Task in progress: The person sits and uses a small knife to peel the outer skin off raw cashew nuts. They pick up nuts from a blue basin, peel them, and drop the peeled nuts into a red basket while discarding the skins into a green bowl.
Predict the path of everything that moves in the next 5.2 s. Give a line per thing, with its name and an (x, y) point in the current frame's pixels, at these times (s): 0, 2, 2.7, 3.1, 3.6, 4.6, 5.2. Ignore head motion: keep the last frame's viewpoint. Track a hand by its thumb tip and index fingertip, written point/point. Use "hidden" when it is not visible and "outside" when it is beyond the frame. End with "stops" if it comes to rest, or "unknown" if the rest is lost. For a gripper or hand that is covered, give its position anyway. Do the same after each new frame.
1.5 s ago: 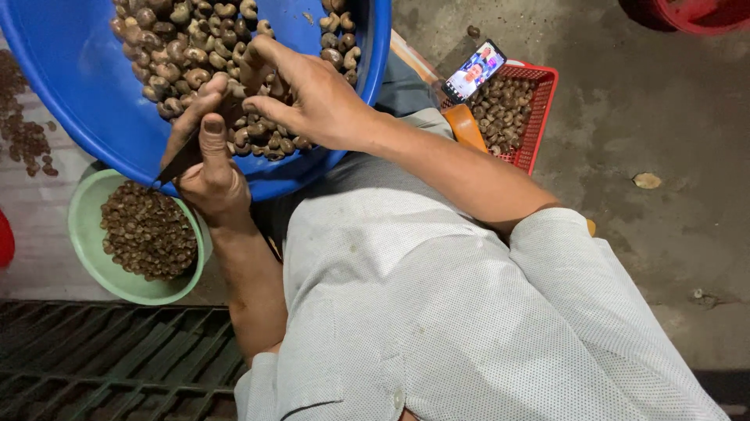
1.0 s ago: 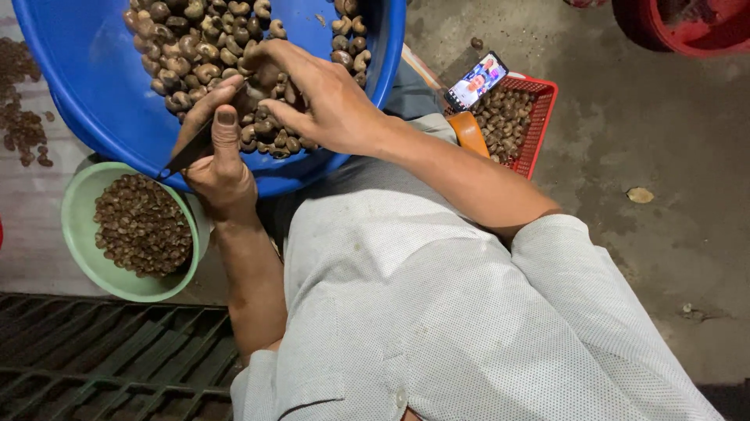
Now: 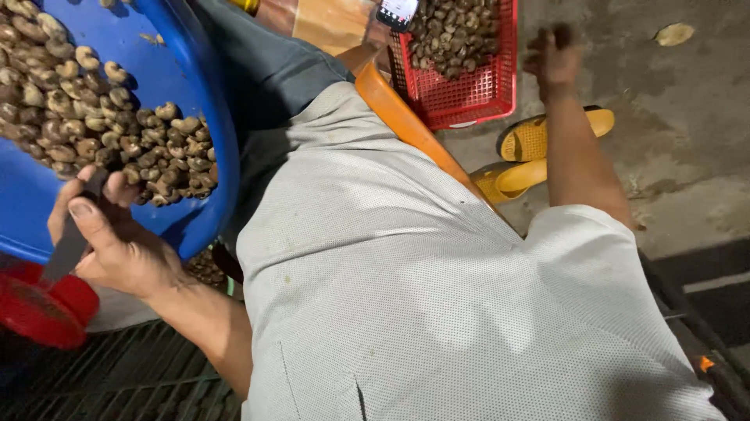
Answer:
small dark knife: (71, 236) (64, 251) (81, 233) (77, 237) (42, 275) (61, 259) (67, 255)
raw cashew nut: hidden hidden hidden hidden (41, 185) (75, 193) (71, 193)
left hand: (77, 205)/(73, 188) (65, 217)/(68, 198) (74, 214)/(76, 193) (67, 219)/(69, 197) (24, 252)/(14, 228) (50, 235)/(43, 214) (49, 230)/(37, 211)
right hand: (545, 30)/(540, 34) (174, 69)/(173, 59) (198, 58)/(187, 48) (159, 89)/(131, 87) (53, 195)/(49, 171) (83, 198)/(54, 187) (80, 190)/(75, 190)

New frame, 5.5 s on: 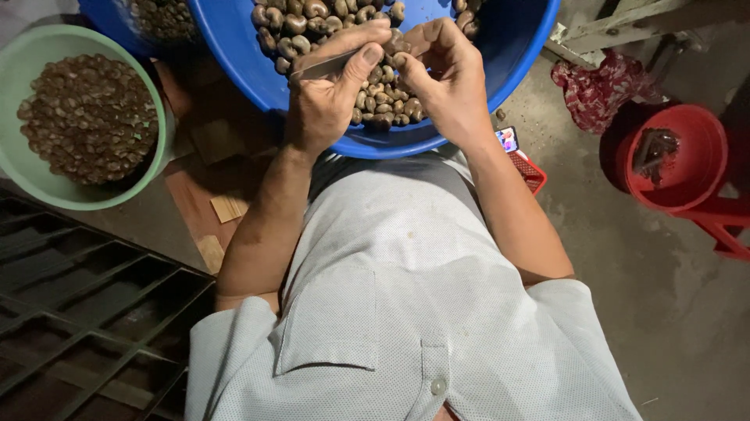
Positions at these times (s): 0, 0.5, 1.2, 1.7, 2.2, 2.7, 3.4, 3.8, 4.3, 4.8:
left hand: (373, 47)/(387, 34) (373, 47)/(388, 33) (379, 56)/(393, 41) (375, 53)/(390, 39) (378, 57)/(392, 42) (369, 46)/(385, 33) (381, 57)/(395, 45) stops
right hand: (396, 54)/(418, 56) (391, 56)/(399, 39) (400, 53)/(395, 21) (404, 53)/(399, 24) (391, 66)/(394, 29) (393, 63)/(395, 32) (392, 61)/(394, 35) stops

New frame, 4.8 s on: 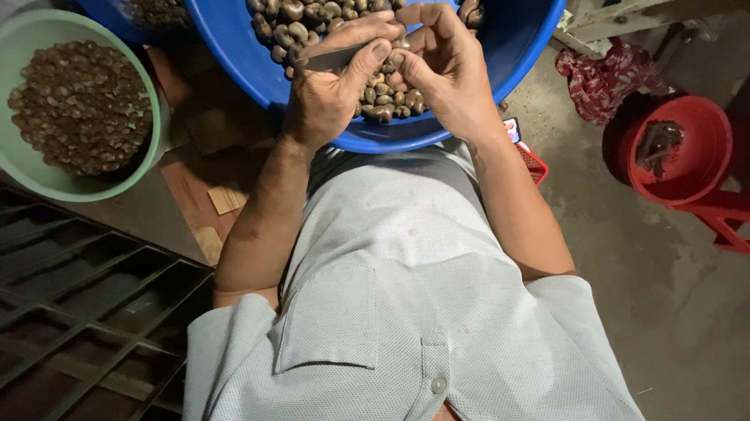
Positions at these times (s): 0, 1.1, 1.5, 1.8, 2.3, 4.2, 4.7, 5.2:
small dark knife: (337, 57) (332, 55) (337, 58) (340, 62) (326, 57) (321, 48) (322, 54) (326, 58)
raw cashew nut: (398, 40) (398, 31) (405, 31) (405, 38) (434, 21) hidden hidden hidden
raw cashew nut: hidden hidden hidden hidden hidden hidden (391, 16) (395, 35)
left hand: (382, 44)/(397, 31) (376, 41)/(394, 25) (382, 42)/(396, 25) (385, 48)/(398, 29) (370, 35)/(382, 15) (356, 29)/(366, 11) (362, 37)/(376, 17) (369, 41)/(383, 24)
right hand: (389, 48)/(399, 24) (406, 36)/(391, 29) (418, 28)/(392, 30) (417, 29)/(396, 20) (442, 38)/(438, 26) (392, 6)/outside (393, 32)/(394, 20) (397, 47)/(397, 35)

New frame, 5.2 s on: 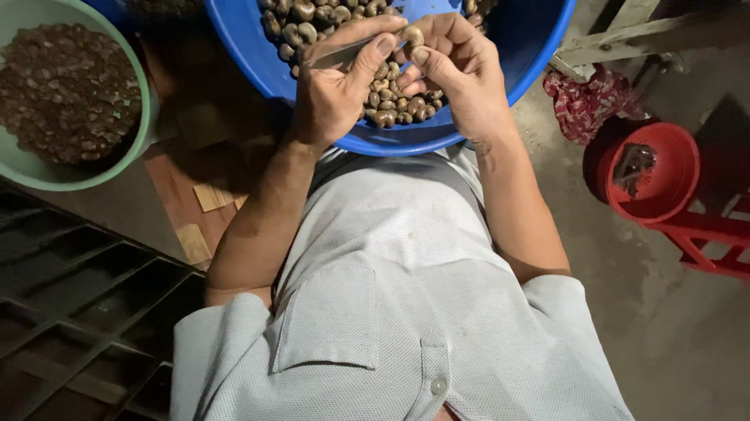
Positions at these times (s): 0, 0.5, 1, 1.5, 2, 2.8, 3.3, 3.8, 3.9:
small dark knife: (345, 54) (343, 51) (346, 53) (347, 49) (351, 53) (355, 57) (352, 59) (359, 62) (360, 62)
raw cashew nut: (412, 37) (566, 89) hidden hidden hidden hidden hidden hidden hidden
left hand: (389, 41)/(403, 25) (387, 36)/(400, 37) (390, 40)/(399, 34) (391, 37)/(403, 27) (392, 46)/(402, 34) (399, 46)/(415, 35) (401, 48)/(412, 30) (404, 55)/(418, 40) (406, 57)/(419, 41)
right hand: (414, 49)/(413, 38) (557, 97)/(565, 92) (517, 154)/(519, 151) unknown

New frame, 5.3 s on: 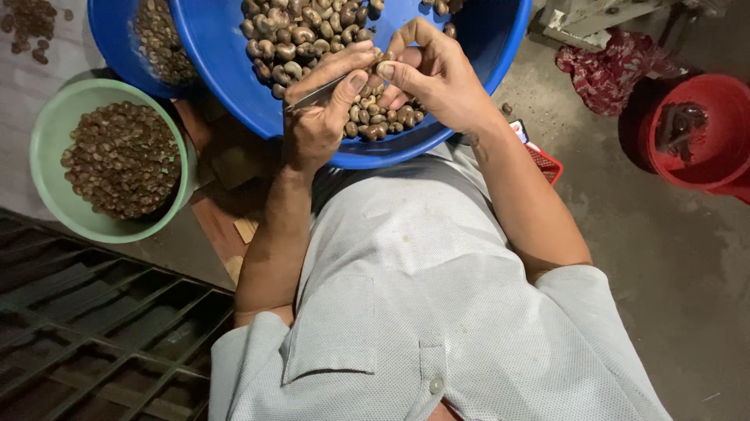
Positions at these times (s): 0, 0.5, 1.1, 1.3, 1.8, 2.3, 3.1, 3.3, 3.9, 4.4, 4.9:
small dark knife: (323, 90) (325, 93) (322, 96) (316, 94) (310, 93) (317, 92) (319, 91) (319, 91) (308, 85) (306, 86) (309, 91)
raw cashew nut: (381, 61) (382, 60) (379, 58) (379, 58) (379, 55) (380, 64) (383, 62) (383, 62) (382, 65) (559, 58) hidden
left hand: (362, 73)/(370, 57) (365, 80)/(374, 57) (360, 78)/(370, 59) (359, 78)/(370, 59) (353, 74)/(366, 59) (356, 72)/(369, 59) (360, 73)/(371, 59) (360, 75)/(374, 61) (346, 66)/(360, 54) (345, 65)/(361, 53) (345, 72)/(363, 61)
right hand: (380, 67)/(393, 61) (388, 62)/(383, 61) (392, 60)/(383, 58) (394, 59)/(383, 58) (388, 63)/(387, 57) (379, 70)/(394, 68) (378, 72)/(394, 63) (379, 71)/(394, 59) (386, 65)/(399, 56) (556, 71)/(567, 67) (531, 171)/(534, 176)

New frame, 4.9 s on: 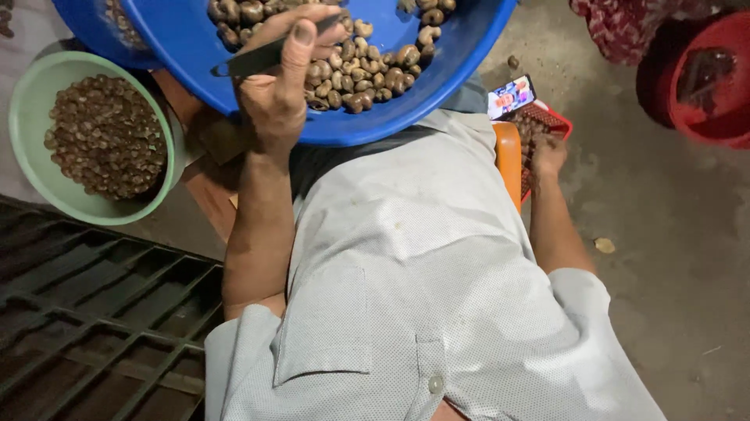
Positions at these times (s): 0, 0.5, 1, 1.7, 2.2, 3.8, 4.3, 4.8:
small dark knife: (264, 56) (243, 52) (119, 46) (109, 7) outside hidden hidden outside
large blue basin of cashews: (319, 30) (319, 30) (332, 6) outside outside (304, 58) (296, 43) (288, 28)
left hand: (304, 29)/(328, 13) (275, 23)/(304, 4) (111, 17)/outside outside outside unknown
right hand: (537, 129)/(540, 134) (558, 62)/(561, 62) outside (491, 5)/outside (484, 9)/outside outside unknown

